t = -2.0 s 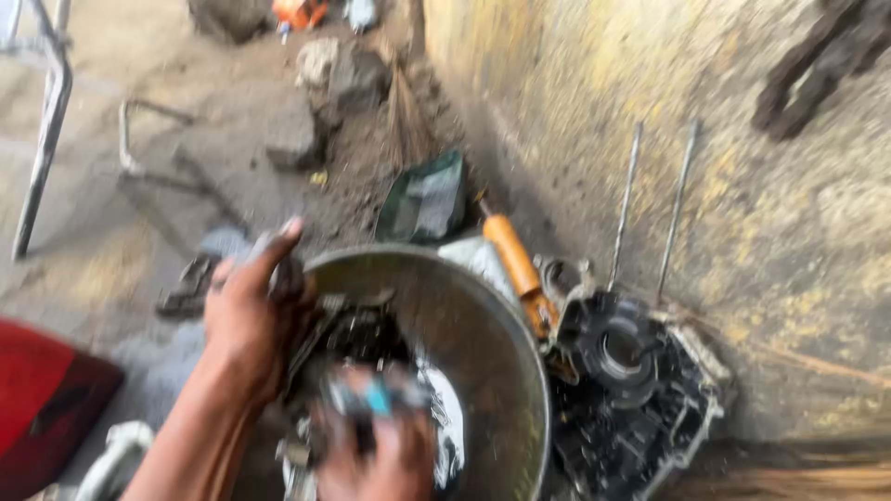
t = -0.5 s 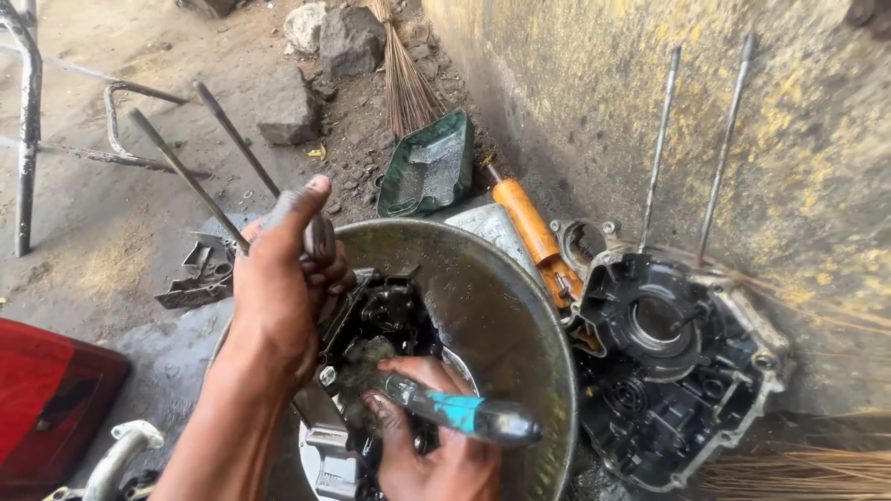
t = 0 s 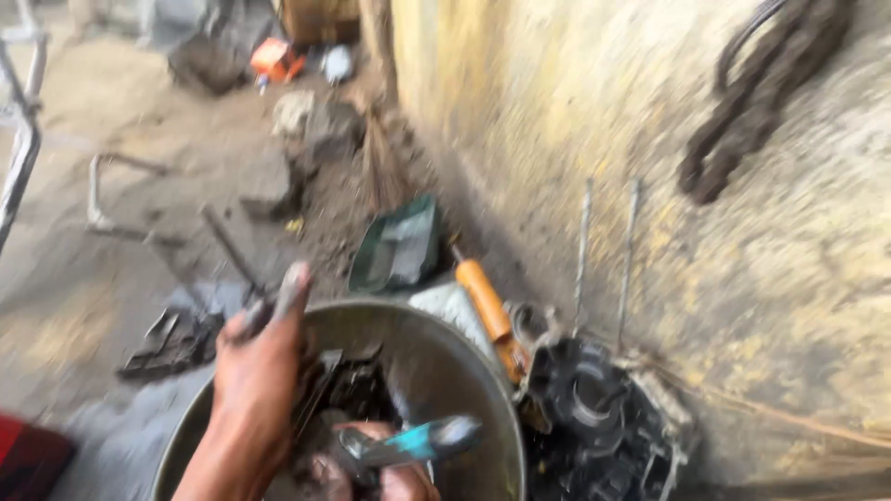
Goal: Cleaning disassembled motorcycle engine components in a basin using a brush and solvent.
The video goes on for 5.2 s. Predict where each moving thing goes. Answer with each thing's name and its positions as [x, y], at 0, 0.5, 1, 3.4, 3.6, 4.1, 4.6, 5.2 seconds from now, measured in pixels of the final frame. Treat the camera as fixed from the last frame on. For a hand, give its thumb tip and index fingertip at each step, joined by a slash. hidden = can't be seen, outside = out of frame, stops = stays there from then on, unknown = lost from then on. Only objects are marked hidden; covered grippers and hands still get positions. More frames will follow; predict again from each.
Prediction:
oily black crankcase half with two long studs: [331, 406] [334, 382] [327, 399] [325, 465] outside [307, 469] [311, 462] [302, 455]
brush with teal and black handle: [394, 448] [393, 419] [372, 413] [444, 451] [445, 462] [457, 450] [448, 455] [427, 445]
left hand: [302, 272]/[304, 317] [289, 253]/[281, 308] [305, 277]/[292, 323] [309, 271]/[298, 297] [293, 273]/[281, 313] [227, 277]/[223, 319] [211, 277]/[199, 334] [247, 276]/[219, 324]
right hand: [369, 384]/[392, 378] [347, 388]/[352, 361] [341, 421]/[355, 413] [432, 480]/[465, 432] [422, 500]/[450, 451] [432, 491]/[458, 466] [436, 484]/[462, 453] [372, 462]/[381, 431]

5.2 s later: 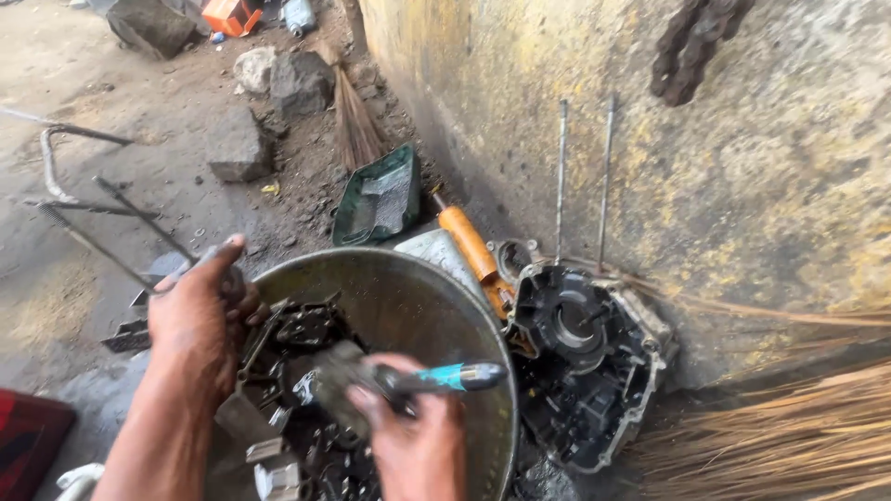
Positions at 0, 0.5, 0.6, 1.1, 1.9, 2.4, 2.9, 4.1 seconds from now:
oily black crankcase half with two long studs: [299, 390] [306, 357] [316, 380] [303, 371] [318, 380] [332, 373] [349, 332] [273, 436]
brush with teal and black handle: [408, 380] [339, 370] [338, 441] [317, 376] [320, 362] [348, 351] [385, 391] [405, 425]
left hand: [238, 239]/[217, 281] [263, 233]/[241, 270] [263, 242]/[239, 282] [278, 235]/[253, 270] [277, 231]/[268, 287] [307, 223]/[300, 281] [318, 191]/[304, 232] [149, 257]/[185, 298]
right hand: [361, 396]/[367, 370] [312, 379]/[308, 338] [311, 371]/[305, 328] [321, 392]/[311, 355] [330, 398]/[338, 353] [344, 389]/[379, 359] [382, 397]/[399, 384] [397, 471]/[399, 441]

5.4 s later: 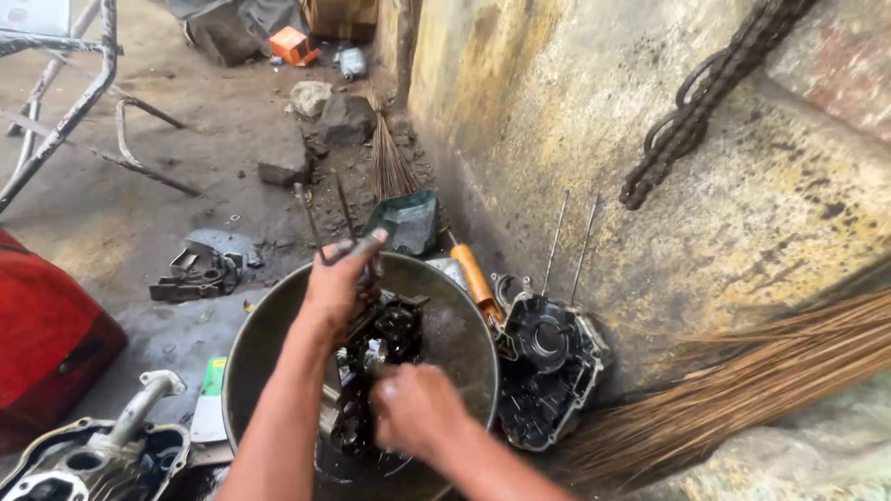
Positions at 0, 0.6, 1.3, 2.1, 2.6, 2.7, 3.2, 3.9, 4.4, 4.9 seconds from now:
oily black crankcase half with two long studs: [373, 362] [373, 365] [385, 359] [395, 346] [402, 351] [404, 344] [366, 357] [383, 367] [384, 328] [392, 339]
left hand: [379, 238]/[371, 267] [399, 244]/[392, 271] [398, 240]/[392, 270] [393, 230]/[389, 262] [403, 227]/[392, 252] [403, 230]/[388, 247] [343, 230]/[338, 263] [348, 239]/[339, 281] [358, 226]/[345, 263] [365, 229]/[355, 269]
right hand: [390, 411]/[384, 413] [382, 402]/[378, 411] [417, 391]/[419, 373] [434, 348]/[410, 361] [366, 358]/[380, 350] [378, 353]/[386, 349] [402, 373]/[397, 379] [389, 457]/[403, 435] [357, 367]/[361, 347] [347, 397]/[359, 359]

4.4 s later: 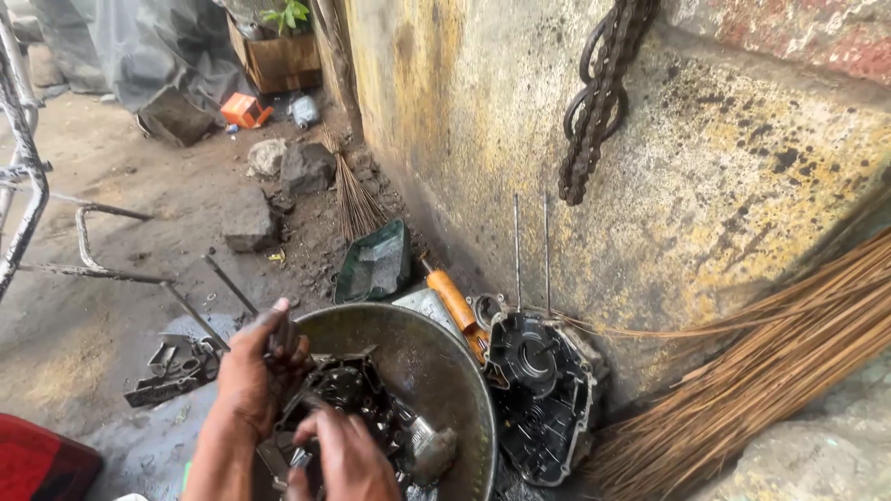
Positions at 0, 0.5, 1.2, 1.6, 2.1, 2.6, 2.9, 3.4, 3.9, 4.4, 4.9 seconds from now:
oily black crankcase half with two long studs: [331, 411] [343, 422] [343, 414] [340, 418] [329, 455] [317, 428] [333, 424] [348, 409] [369, 399] [382, 417] [373, 435]
brush with teal and black handle: [406, 420] [406, 420] [406, 420] [406, 420] [406, 420] [427, 398] [438, 386] [401, 339] [425, 334] [456, 380] [428, 381]
left hand: [277, 303]/[270, 349] [285, 305]/[282, 354] [305, 304]/[312, 341] [290, 307]/[291, 343] [274, 314]/[278, 352] [263, 295]/[281, 332] [283, 308]/[281, 339] [314, 324]/[291, 323] [352, 306]/[347, 310] [366, 309]/[364, 329] [353, 315]/[346, 329]
right hand: [311, 461]/[317, 434] [314, 494]/[320, 446] [341, 473]/[342, 414] [342, 468]/[336, 428] [425, 456]/[445, 399] unknown

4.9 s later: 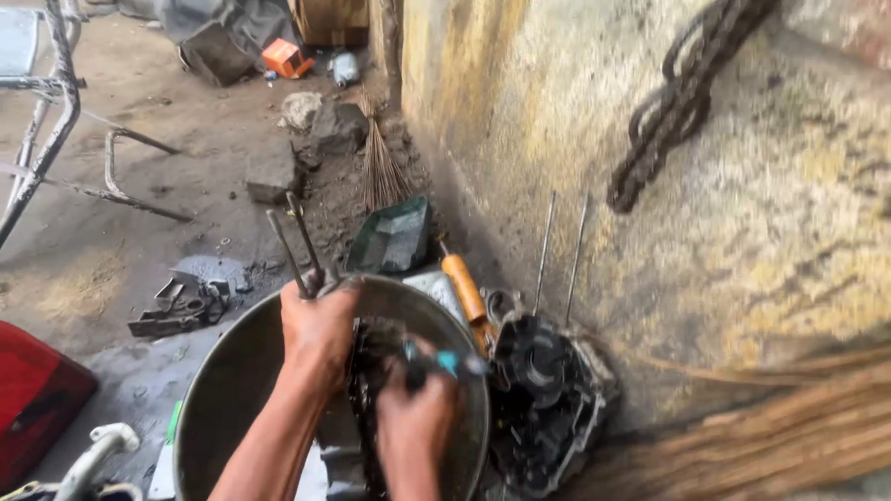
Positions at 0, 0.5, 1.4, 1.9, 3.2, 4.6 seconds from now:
oily black crankcase half with two long studs: [359, 404] [346, 397] [346, 373] [354, 378] [356, 374] [332, 430]
brush with teal and black handle: [429, 362] [479, 400] [406, 386] [405, 379] [439, 324] [421, 371]
left hand: [359, 276]/[349, 289] [342, 287]/[316, 299] [363, 272]/[351, 284] [368, 277]/[355, 284] [358, 274]/[335, 275] [350, 301]/[338, 293]
right hand: [395, 365]/[409, 348] [432, 388]/[441, 368] [408, 377]/[405, 342] [408, 358]/[411, 337] [392, 342]/[413, 339] [383, 369]/[406, 343]

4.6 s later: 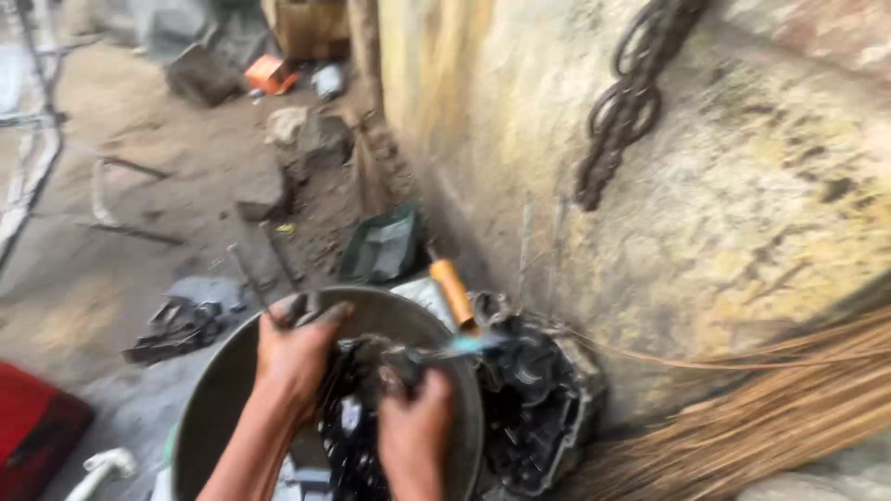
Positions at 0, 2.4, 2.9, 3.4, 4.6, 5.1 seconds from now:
oily black crankcase half with two long studs: [345, 415] [360, 332] [359, 336] [366, 327] [368, 342] [377, 341]
brush with teal and black handle: [432, 355] [467, 323] stops
left hand: [357, 288]/[344, 281] [312, 240]/[311, 265] [319, 241]/[318, 262] [329, 252]/[317, 275] [310, 255]/[312, 272] [331, 251]/[326, 275]

